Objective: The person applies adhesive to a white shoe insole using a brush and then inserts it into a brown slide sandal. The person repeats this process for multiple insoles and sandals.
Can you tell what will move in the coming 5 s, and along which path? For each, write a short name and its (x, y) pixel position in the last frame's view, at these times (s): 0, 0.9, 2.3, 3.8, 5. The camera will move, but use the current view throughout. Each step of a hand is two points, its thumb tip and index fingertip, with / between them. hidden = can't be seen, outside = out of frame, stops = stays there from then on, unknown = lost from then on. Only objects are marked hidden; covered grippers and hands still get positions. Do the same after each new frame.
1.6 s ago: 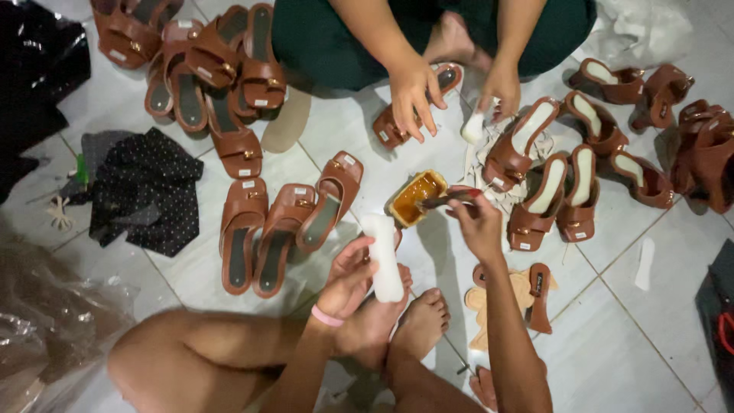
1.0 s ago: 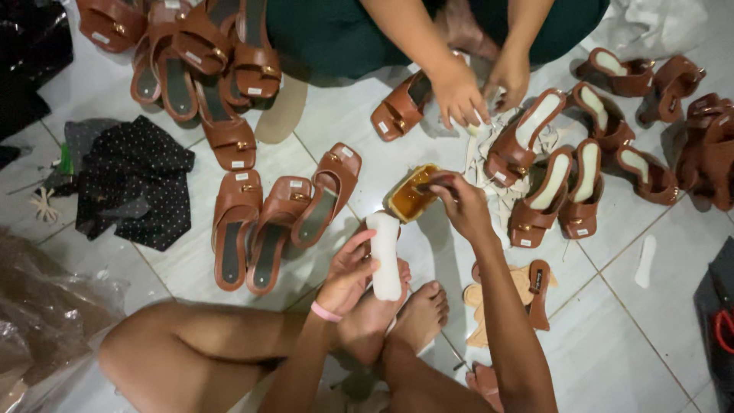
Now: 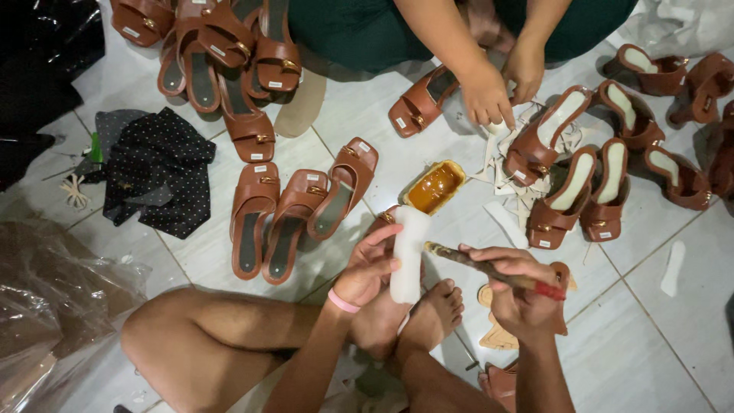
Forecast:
stack of white foam insoles: (408, 255) (412, 254) (416, 258) (392, 245) (401, 245)
red-tipped glue brush: (495, 270) (453, 268) (464, 254) (443, 181) (481, 242)
left hand: (396, 266)/(400, 229) (401, 264)/(406, 227) (406, 268)/(416, 233) (380, 251)/(380, 231) (391, 250)/(394, 234)
right hand: (489, 277)/(502, 262) (448, 275)/(456, 270) (464, 260)/(462, 253) (441, 185)/(443, 174) (476, 249)/(484, 238)

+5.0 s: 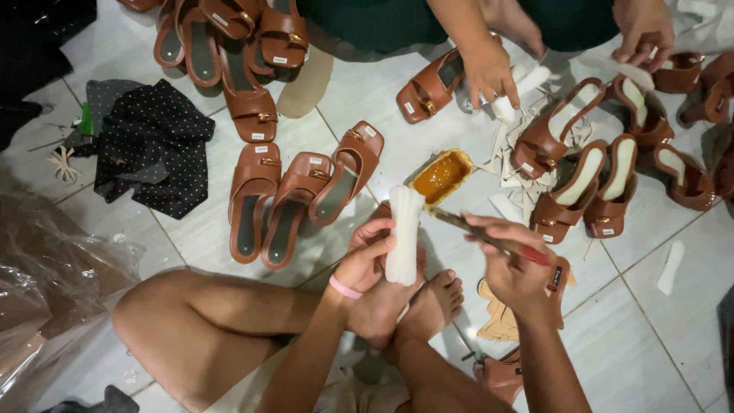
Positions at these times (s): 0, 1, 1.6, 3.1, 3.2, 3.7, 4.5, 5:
stack of white foam insoles: (404, 235) (409, 235) (410, 236) (422, 258) (421, 259) (421, 266) (407, 254) (405, 246)
red-tipped glue brush: (487, 235) (447, 306) (490, 276) (510, 248) (503, 266) (507, 253) (512, 260) (453, 349)
left hand: (393, 239)/(397, 223) (398, 240)/(402, 224) (401, 244)/(407, 227) (410, 272)/(422, 224) (412, 274)/(423, 225) (411, 286)/(422, 231) (397, 267)/(402, 214) (398, 257)/(399, 206)
right hand: (482, 242)/(491, 231) (447, 309)/(448, 300) (479, 276)/(481, 258) (507, 248)/(507, 237) (497, 265)/(497, 254) (494, 257)/(494, 244) (496, 263)/(504, 247) (455, 360)/(449, 338)

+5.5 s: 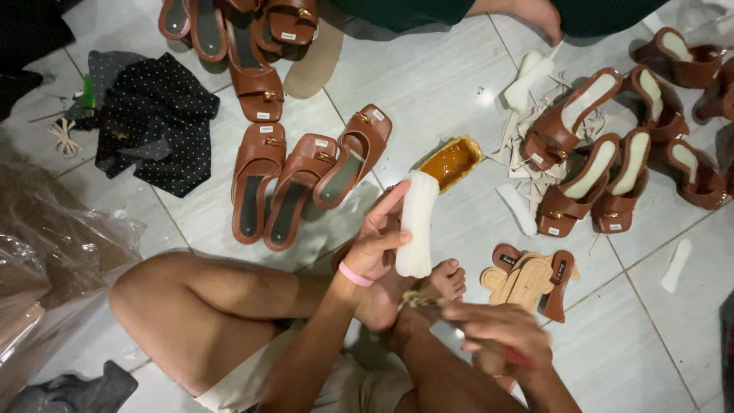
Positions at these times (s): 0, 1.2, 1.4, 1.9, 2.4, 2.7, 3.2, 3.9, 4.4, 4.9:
stack of white foam insoles: (416, 224) (417, 253) (420, 258) (425, 242) (412, 241) (419, 243) (412, 247) (422, 247) (422, 248) (426, 240)
red-tipped glue brush: (468, 327) (471, 258) (479, 252) (469, 249) (482, 245) (466, 234) (464, 252) (471, 250) (469, 251) (474, 270)
left hand: (410, 237)/(410, 183) (402, 277)/(401, 264) (401, 287)/(402, 266) (415, 265)/(394, 231) (410, 267)/(398, 213) (412, 271)/(413, 220) (391, 252)/(419, 213) (406, 243)/(424, 218) (412, 248)/(431, 225) (416, 257)/(422, 236)
right hand: (464, 339)/(464, 323) (442, 273)/(469, 255) (452, 276)/(476, 249) (430, 266)/(466, 245) (460, 241)/(480, 238) (453, 240)/(470, 234) (446, 258)/(461, 255) (447, 249)/(464, 248) (440, 250)/(461, 252) (437, 277)/(471, 266)

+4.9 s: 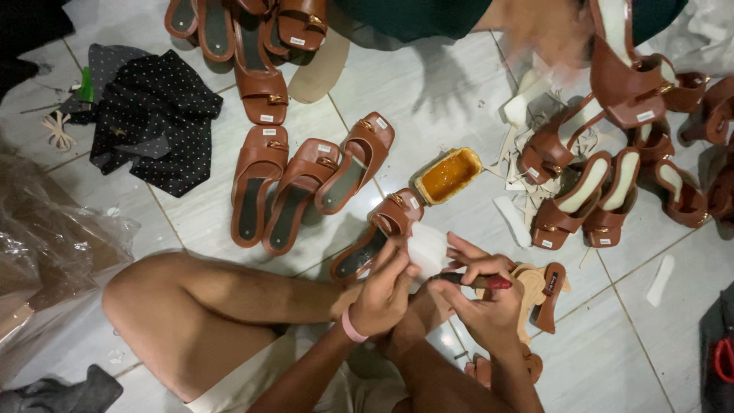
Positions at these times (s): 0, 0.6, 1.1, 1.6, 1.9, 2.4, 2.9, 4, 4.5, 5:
stack of white foam insoles: (427, 249) (434, 262) (415, 259) (411, 247) (413, 249) (413, 248) (413, 240) (417, 247) (423, 246) (422, 252)
red-tipped glue brush: (473, 280) (477, 286) (468, 269) (467, 167) (465, 164) (492, 175) (509, 197) (493, 252) (510, 269) (488, 331)
left hand: (416, 265)/(423, 245) (419, 276)/(422, 237) (408, 270)/(412, 243) (403, 257)/(407, 232) (401, 259)/(411, 237) (407, 255)/(412, 234) (409, 251)/(403, 226) (405, 252)/(408, 234) (407, 256)/(419, 233) (409, 264)/(419, 240)
right hand: (436, 286)/(470, 276) (433, 282)/(467, 283) (440, 284)/(461, 266) (480, 163)/(484, 148) (469, 161)/(472, 153) (495, 172)/(497, 164) (518, 194)/(520, 188) (518, 247)/(508, 237) (519, 283)/(520, 261) (475, 343)/(480, 326)

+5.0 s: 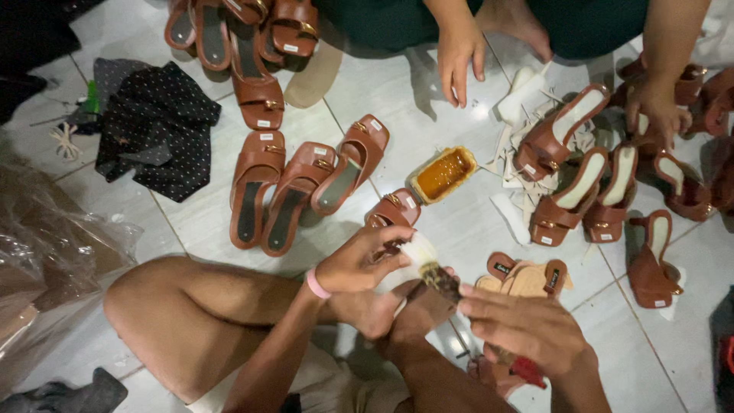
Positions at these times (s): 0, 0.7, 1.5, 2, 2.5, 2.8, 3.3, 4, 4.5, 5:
stack of white foam insoles: (419, 250) (418, 260) (419, 258) (417, 260) (413, 264) (415, 255) (415, 251) (414, 251) (425, 251) (423, 256)
red-tipped glue brush: (482, 325) (486, 330) (513, 309) (500, 290) (473, 305) (481, 327) (465, 336) (506, 282) (507, 273) (512, 258)
right hand: (470, 337)/(473, 319) (480, 345)/(477, 327) (512, 315)/(515, 293) (504, 289)/(508, 274) (469, 321)/(472, 305) (471, 337)/(476, 318) (455, 344)/(467, 330) (515, 282)/(517, 265) (525, 269)/(524, 248) (541, 249)/(529, 233)

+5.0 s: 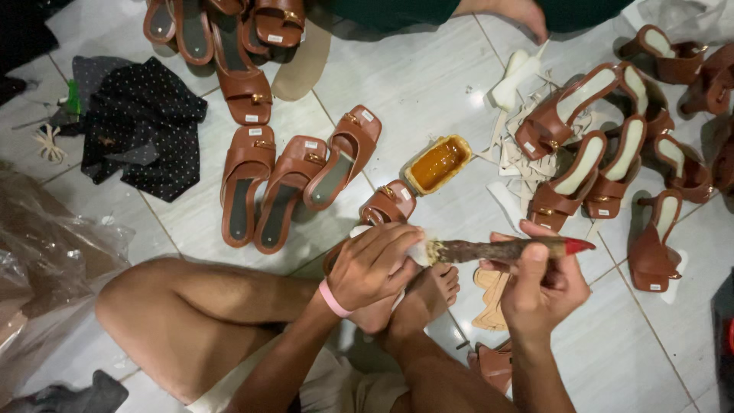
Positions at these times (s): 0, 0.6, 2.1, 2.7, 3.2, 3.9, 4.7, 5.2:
stack of white foam insoles: (419, 250) (420, 252) (398, 250) (393, 246) (395, 246) (403, 246) (429, 238) (421, 248)
red-tipped glue brush: (509, 249) (513, 248) (444, 334) (441, 299) (477, 263) (469, 249) (496, 257) (484, 271)
left hand: (408, 256)/(414, 233) (407, 261)/(408, 236) (389, 223)/(408, 218) (382, 219)/(401, 211) (382, 221)/(400, 206) (399, 232)/(405, 210) (402, 277)/(311, 210) (408, 268)/(410, 225)
right hand: (538, 240)/(526, 223) (542, 238)/(527, 223) (443, 346)/(441, 331) (437, 313)/(440, 299) (469, 275)/(482, 228) (436, 263)/(463, 210) (452, 263)/(486, 220) (441, 278)/(470, 240)

